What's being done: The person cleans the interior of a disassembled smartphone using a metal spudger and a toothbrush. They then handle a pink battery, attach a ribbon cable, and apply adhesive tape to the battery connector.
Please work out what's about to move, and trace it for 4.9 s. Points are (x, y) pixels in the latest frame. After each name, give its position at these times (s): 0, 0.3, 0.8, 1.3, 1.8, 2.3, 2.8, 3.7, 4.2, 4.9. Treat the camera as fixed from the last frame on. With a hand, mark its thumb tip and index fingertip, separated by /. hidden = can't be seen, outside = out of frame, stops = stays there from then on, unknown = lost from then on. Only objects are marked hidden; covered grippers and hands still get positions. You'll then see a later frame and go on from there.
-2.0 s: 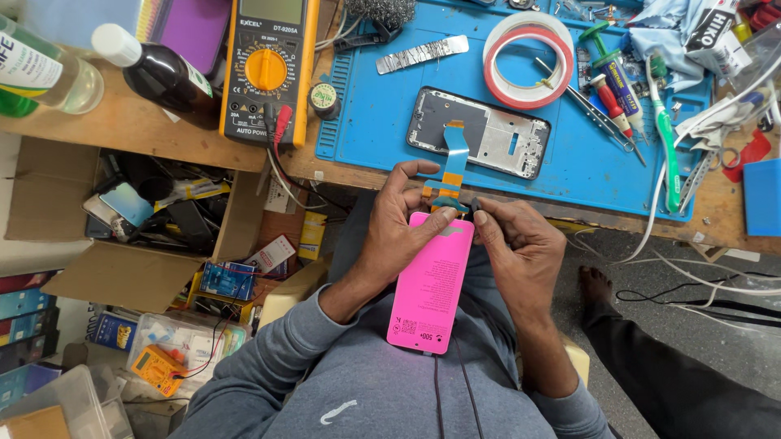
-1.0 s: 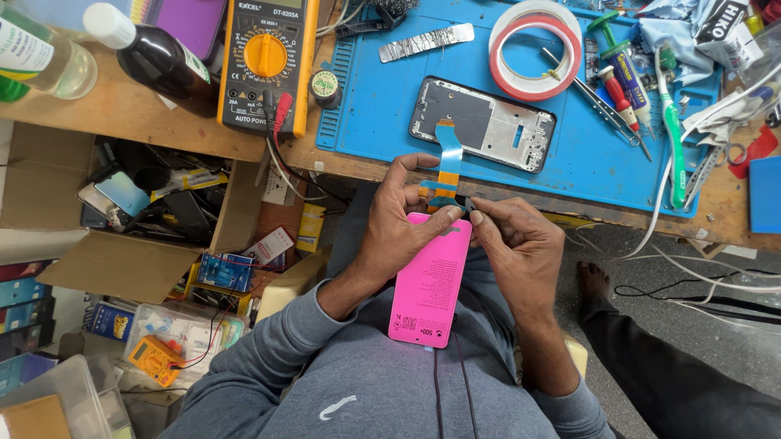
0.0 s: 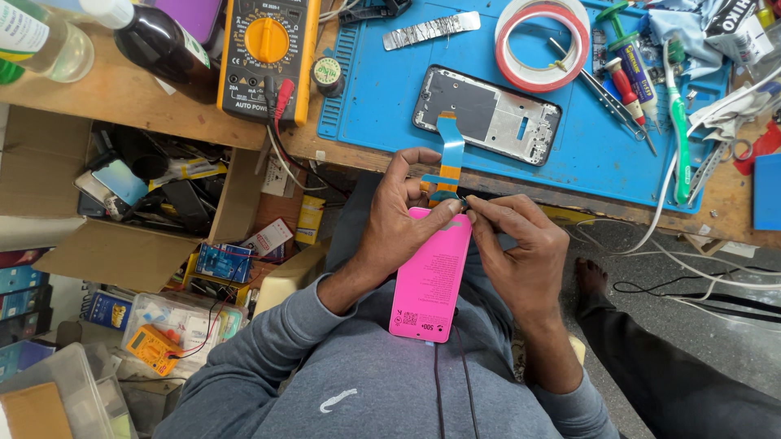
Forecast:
small blue film piece: (447, 196) (442, 198) (444, 198) (445, 199) (587, 154) (560, 174) stops
left hand: (456, 204)/(439, 158) (450, 205)/(432, 165) (449, 214)/(431, 161) (454, 213)/(449, 171) (452, 220)/(434, 158) (451, 201)/(450, 180) (457, 199)/(460, 195) (453, 198)/(465, 201) stops
right hand: (472, 213)/(474, 192) (468, 214)/(471, 202) (462, 211)/(474, 211) (455, 208)/(461, 211) (579, 160)/(587, 148) (529, 197)/(535, 182) (481, 203)/(483, 195) (477, 204)/(479, 195) (475, 201)/(477, 196) (479, 194)/(480, 184)

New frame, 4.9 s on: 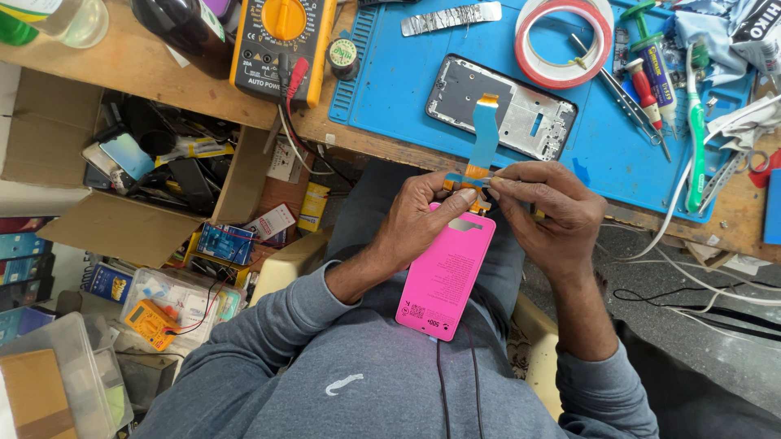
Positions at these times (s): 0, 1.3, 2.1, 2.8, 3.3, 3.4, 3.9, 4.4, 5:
pink phone display panel with ribbon cable: (445, 272) (447, 277) (463, 253) stops
thin blue film strip: (467, 179) hidden (602, 137) stops
left hand: (472, 197)/(483, 198) (474, 235)/(475, 202) (472, 235)/(481, 212) (466, 232)/(478, 205) (465, 234)/(478, 211) (465, 235)/(477, 211) stops
right hand: (494, 192)/(497, 181) (628, 145)/(624, 128) (508, 213)/(507, 191) (480, 236)/(475, 229) (474, 238)/(473, 232) stops

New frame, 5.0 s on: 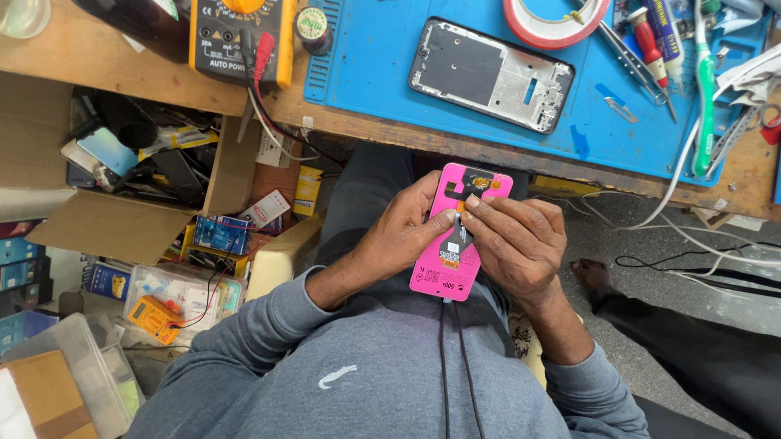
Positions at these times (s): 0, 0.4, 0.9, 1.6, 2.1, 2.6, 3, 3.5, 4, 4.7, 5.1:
pink phone display panel with ribbon cable: (459, 232) (458, 234) (457, 237) (460, 228) (468, 224) (461, 228) (461, 230) (428, 193) (388, 136) (376, 120) (353, 97)
red tape roll: (555, 10) (555, 10) (555, 10) (555, 10) (555, 10) (555, 10) (555, 10) (555, 10) (555, 10) outside outside
silver-white tape roll: (556, 4) (556, 4) (556, 4) (556, 4) (556, 4) (556, 4) (556, 4) (556, 4) (556, 4) (556, 4) outside
left hand: (457, 215)/(470, 186) (452, 218)/(468, 189) (446, 222)/(468, 197) (464, 198)/(469, 188) (470, 203)/(465, 199) (463, 197)/(468, 191) (452, 195)/(469, 190) (416, 148)/(442, 135) (380, 90)/(389, 62) (371, 70)/(380, 41) (361, 57)/(379, 15)
right hand: (467, 219)/(464, 213) (466, 223)/(462, 219) (463, 230)/(461, 224) (504, 204)/(516, 177) (481, 196)/(486, 186) (477, 192)/(479, 171) (470, 192)/(482, 168) (540, 144)/(572, 89) (656, 30)/(669, 4) (652, 12)/outside (616, 32)/outside

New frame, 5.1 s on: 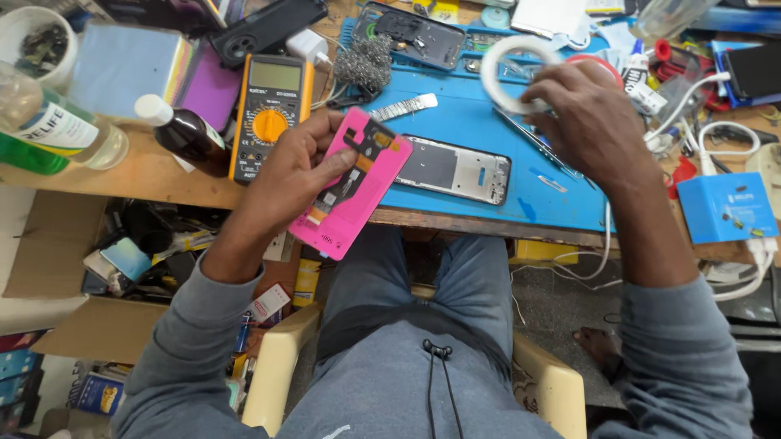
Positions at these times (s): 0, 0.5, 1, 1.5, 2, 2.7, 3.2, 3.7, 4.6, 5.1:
pink phone display panel with ribbon cable: (350, 183) (341, 191) (357, 194) (424, 153) stops
silver-white tape roll: (521, 74) (576, 86) (576, 86) (576, 86) (581, 76) (526, 165) (514, 171) (505, 148) (506, 153) (523, 175)
black and silver phone frame: (450, 169) (453, 160) (456, 151) (571, 10) (577, 23) stops
left hand: (355, 154)/(366, 128) (345, 163)/(355, 134) (372, 171)/(390, 153) (456, 136)/(463, 123) (446, 141)/(464, 124) (484, 160)/(495, 140) (485, 156)/(495, 135) (452, 143)/(461, 123) (464, 146)/(465, 113) (477, 161)/(479, 133)
right hand: (535, 125)/(533, 103) (455, 201)/(448, 138) (464, 177)/(450, 112) (541, 43)/outside (577, 109)/(583, 95) (543, 190)/(544, 153) (521, 184)/(539, 145) (526, 178)/(537, 153) (524, 188)/(535, 171) (520, 195)/(536, 181)

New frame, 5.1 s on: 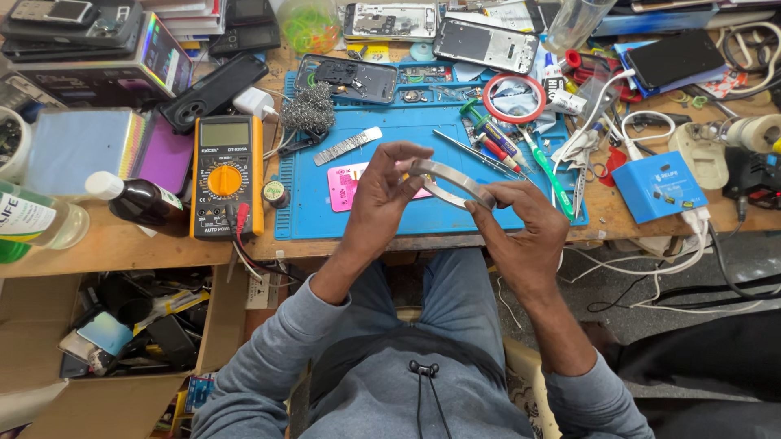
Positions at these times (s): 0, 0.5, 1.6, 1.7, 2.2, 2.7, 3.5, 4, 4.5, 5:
silver-white tape roll: (451, 185) (451, 194) (457, 207) (458, 206) (464, 212) (465, 207) (470, 207) (472, 209) (472, 208) (481, 205)
left hand: (424, 178)/(421, 153) (427, 188)/(429, 169) (462, 210)/(461, 190) (456, 208)/(451, 189) (454, 213)/(451, 195) (465, 213)/(463, 195) (471, 217)/(464, 197) (479, 217)/(468, 198) (475, 218)/(470, 201) (467, 205)/(480, 182)
right hand: (469, 204)/(480, 189) (464, 207)/(476, 190) (467, 214)/(475, 193) (471, 215)/(480, 195) (479, 218)/(486, 200) (484, 219)/(495, 192) (494, 207)/(498, 203) (500, 208)/(503, 204) (505, 205)/(506, 203) (514, 193)/(515, 194)

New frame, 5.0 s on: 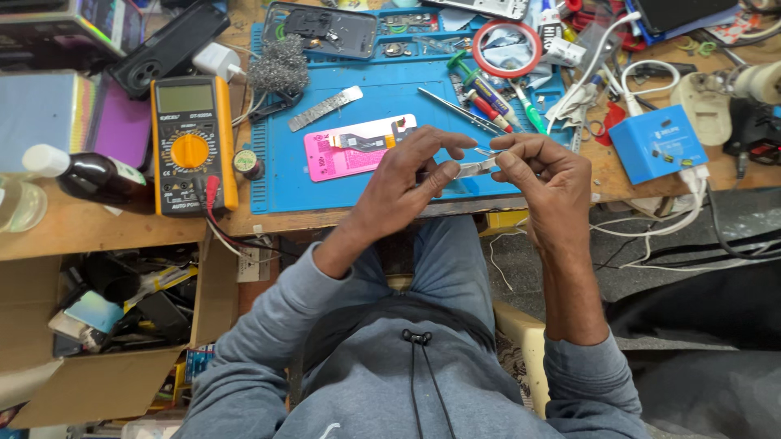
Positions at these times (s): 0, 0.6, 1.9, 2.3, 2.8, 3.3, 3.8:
silver-white tape roll: (469, 168) (413, 147) (438, 156) (424, 160) (428, 162) (436, 156) (436, 156)
small metal scissors: (593, 124) hidden (600, 170) (596, 168) (596, 168) (596, 168) (604, 180)
left hand: (453, 169)/(467, 144) (375, 120)/(396, 118) (432, 155)/(452, 137) (408, 159)/(423, 146) (412, 165)/(425, 147) (423, 160)/(438, 139) (434, 163)/(449, 132)
right hand: (503, 155)/(504, 155) (539, 117)/(540, 108) (595, 180)/(600, 166) outside (759, 165)/(775, 146) outside (598, 193)/(601, 181)

